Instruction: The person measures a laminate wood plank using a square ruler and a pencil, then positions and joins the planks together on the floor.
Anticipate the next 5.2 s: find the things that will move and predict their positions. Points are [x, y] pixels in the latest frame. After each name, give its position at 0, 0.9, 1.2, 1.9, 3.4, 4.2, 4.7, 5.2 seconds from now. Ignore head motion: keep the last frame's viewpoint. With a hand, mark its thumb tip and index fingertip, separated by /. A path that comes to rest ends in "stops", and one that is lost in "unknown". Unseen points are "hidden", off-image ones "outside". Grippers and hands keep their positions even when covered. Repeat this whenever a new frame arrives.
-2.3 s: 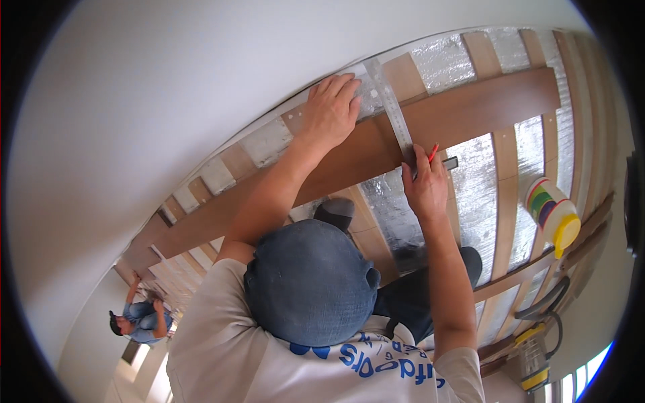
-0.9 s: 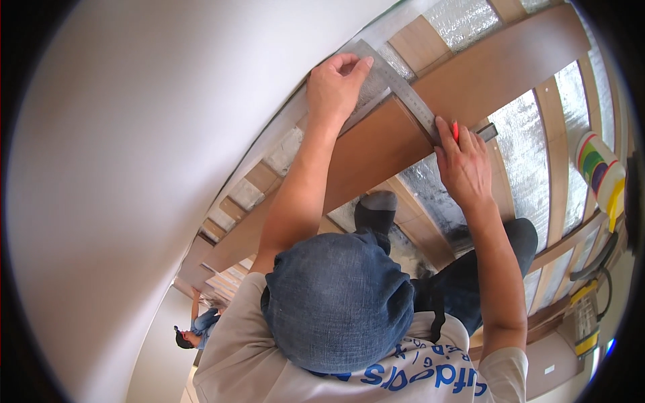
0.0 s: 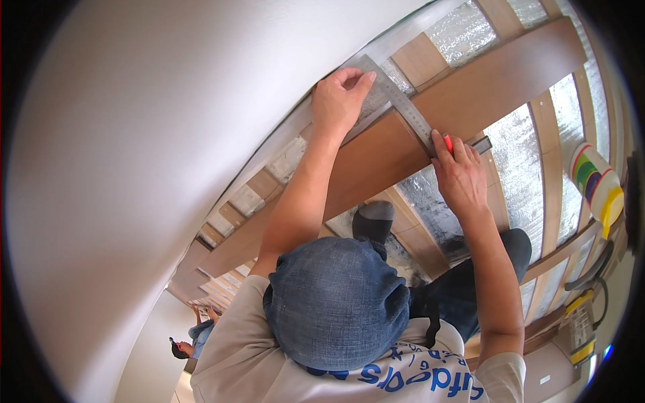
red pencil: [448, 144] [447, 143] [447, 144] [459, 135] [457, 138] [448, 139] stops

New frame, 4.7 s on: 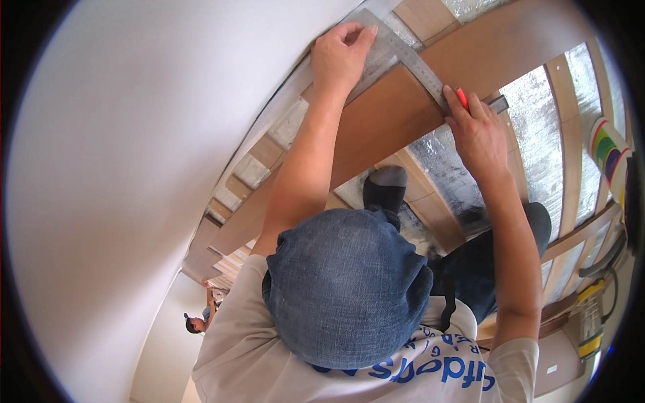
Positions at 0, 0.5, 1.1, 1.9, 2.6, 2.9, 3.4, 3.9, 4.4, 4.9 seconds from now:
metal square ruler: [418, 66] [420, 70] [417, 66] [447, 81] [439, 137] [438, 136] [439, 135] [439, 133] [442, 136] [445, 141]
red pencil: [462, 99] [462, 99] [463, 99] [506, 121] [478, 164] [478, 166] [479, 166] [479, 166] [483, 166] [460, 100]
brown laminate plank: [338, 151] [338, 151] [338, 151] [338, 151] [317, 151] [317, 150] [317, 150] [316, 150] [308, 160] [303, 163]
left hand: [374, 31]/[364, 34] [373, 31]/[364, 35] [375, 31]/[364, 35] [365, 57]/[361, 49] [400, 129]/[424, 117] [395, 130]/[427, 116] [396, 129]/[427, 116] [396, 129]/[428, 115] [397, 131]/[428, 116] [405, 131]/[428, 117]
right hand: [455, 118]/[450, 88] [455, 119]/[450, 89] [455, 119]/[450, 88] [475, 141]/[482, 109] [460, 177]/[463, 154] [458, 178]/[462, 154] [458, 177]/[463, 154] [459, 176]/[463, 152] [461, 178]/[466, 151] [437, 105]/[432, 82]

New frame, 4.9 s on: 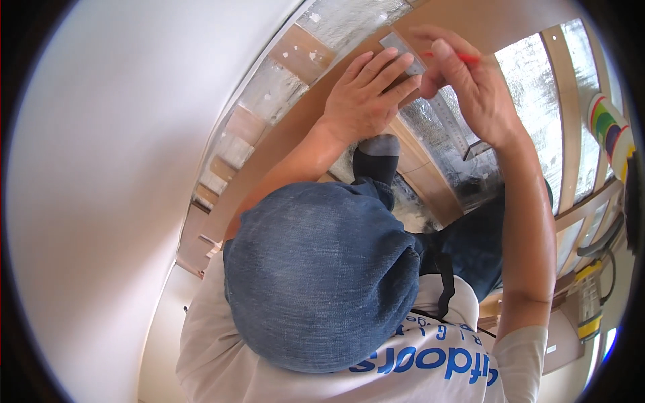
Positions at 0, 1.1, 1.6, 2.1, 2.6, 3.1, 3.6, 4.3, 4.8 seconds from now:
metal square ruler: [438, 105] [430, 97] [432, 98] [434, 98] [437, 100] [473, 94] [547, 94] [549, 190] [543, 190]
red pencil: [453, 56] [422, 18] [421, 12] [423, 20] [475, 56] [476, 135] [526, 106] [534, 86] [538, 66]
brown laminate plank: [287, 136] [281, 135] [281, 136] [286, 130] [286, 137] [314, 146] [249, 222] [249, 287] [249, 287]
left hand: [394, 96]/[419, 80] [398, 98]/[421, 80] [396, 96]/[420, 81] [395, 96]/[417, 80] [392, 97]/[416, 81] [379, 90]/[404, 76] [383, 100]/[397, 88] [349, 299]/[344, 294] [266, 274]/[259, 266]
right hand: [428, 60]/[421, 39] [404, 17]/[401, 22] [406, 17]/[414, 22] [401, 21]/[406, 24] [450, 48]/[452, 36] [472, 124]/[480, 110] [520, 100]/[529, 89] [516, 51]/[527, 52] [521, 75]/[525, 65]

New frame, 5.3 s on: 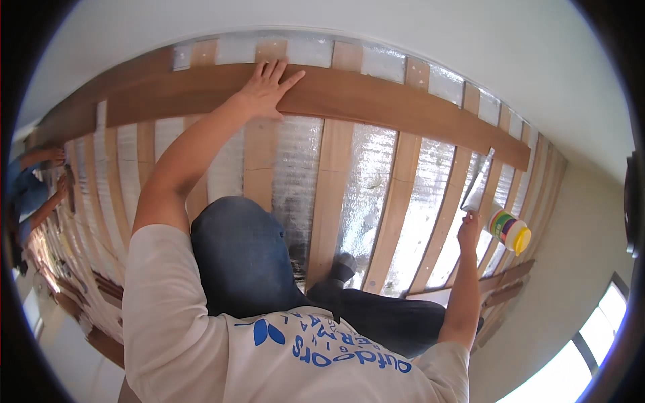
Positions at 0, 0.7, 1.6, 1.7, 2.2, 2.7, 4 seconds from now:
metal square ruler: [477, 184] [477, 209] stops
brown laminate plank: [459, 126] [459, 128] [483, 140] [462, 131] [512, 195] [505, 292] [261, 153]
brown laminate plank: [237, 91] [291, 158] [304, 157] [281, 159] [289, 160] [279, 153] hidden
left hand: [282, 115]/[304, 70] [262, 185]/[277, 154] [268, 182]/[279, 145] [274, 182]/[285, 146] [275, 180]/[285, 144] [281, 181]/[290, 148] [200, 164]/[205, 158]
right hand: [471, 215]/[471, 211] [460, 140]/[460, 145] [461, 132]/[459, 126] [477, 140]/[477, 133] [526, 204]/[522, 195] [529, 303]/[538, 288] [351, 182]/[340, 175]

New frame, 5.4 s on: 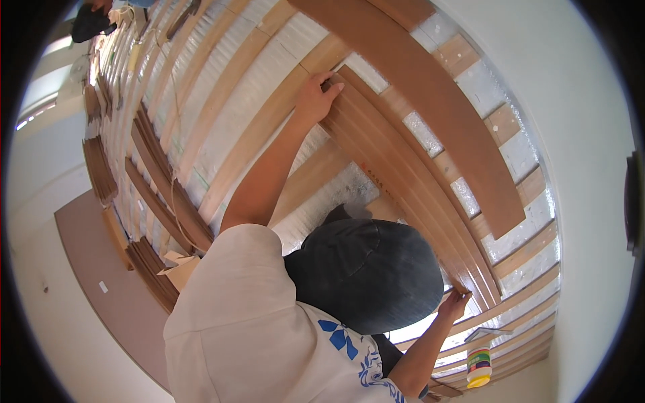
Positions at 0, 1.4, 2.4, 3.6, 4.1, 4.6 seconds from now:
red pencil: [464, 294] [458, 295] [455, 296] [453, 296] [470, 288] [491, 277]
brown laminate plank: [411, 186] [411, 182] [415, 186] [430, 215] [423, 210] [405, 183]
left hand: [342, 85]/[331, 74] [338, 77]/[329, 69] [342, 77]/[336, 70] [315, 63]/[309, 58] [382, 157]/[390, 149] [413, 195]/[408, 189]
right hand: [472, 294]/[466, 288] [467, 293]/[463, 288] [462, 298]/[459, 293] [462, 287]/[458, 285] [458, 287]/[453, 286] [492, 272]/[496, 262]

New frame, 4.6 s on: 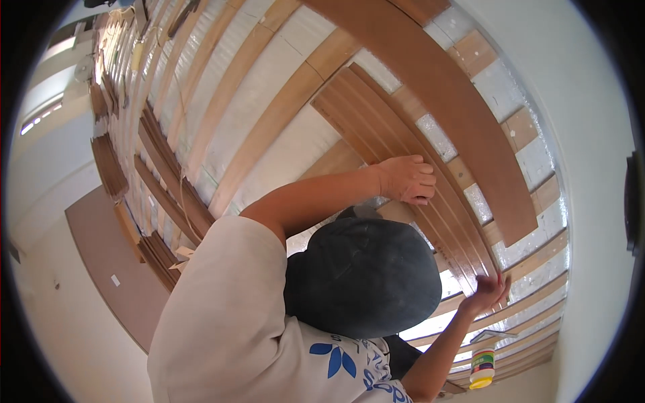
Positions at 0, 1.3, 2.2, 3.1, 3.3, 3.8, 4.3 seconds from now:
red pencil: [499, 285] [445, 161] [504, 323] [449, 332] hidden hidden hidden
brown laminate plank: [418, 186] [422, 188] [448, 225] [406, 251] [399, 241] [420, 221] [406, 206]
brown laminate plank: [435, 159] [435, 159] [435, 159] [435, 159] [435, 159] [428, 166] [431, 182]
left hand: [427, 201]/[422, 194] [425, 201]/[427, 193] [420, 189]/[422, 187] [366, 207]/[388, 215] [368, 220]/[388, 223] [409, 216]/[423, 209] [413, 222]/[430, 210]
right hand: [501, 281]/[505, 271] [445, 163]/[446, 164] [504, 324]/[506, 321] [448, 330]/[454, 326] [480, 324]/[490, 321] [464, 237]/[488, 221] [467, 251]/[480, 245]

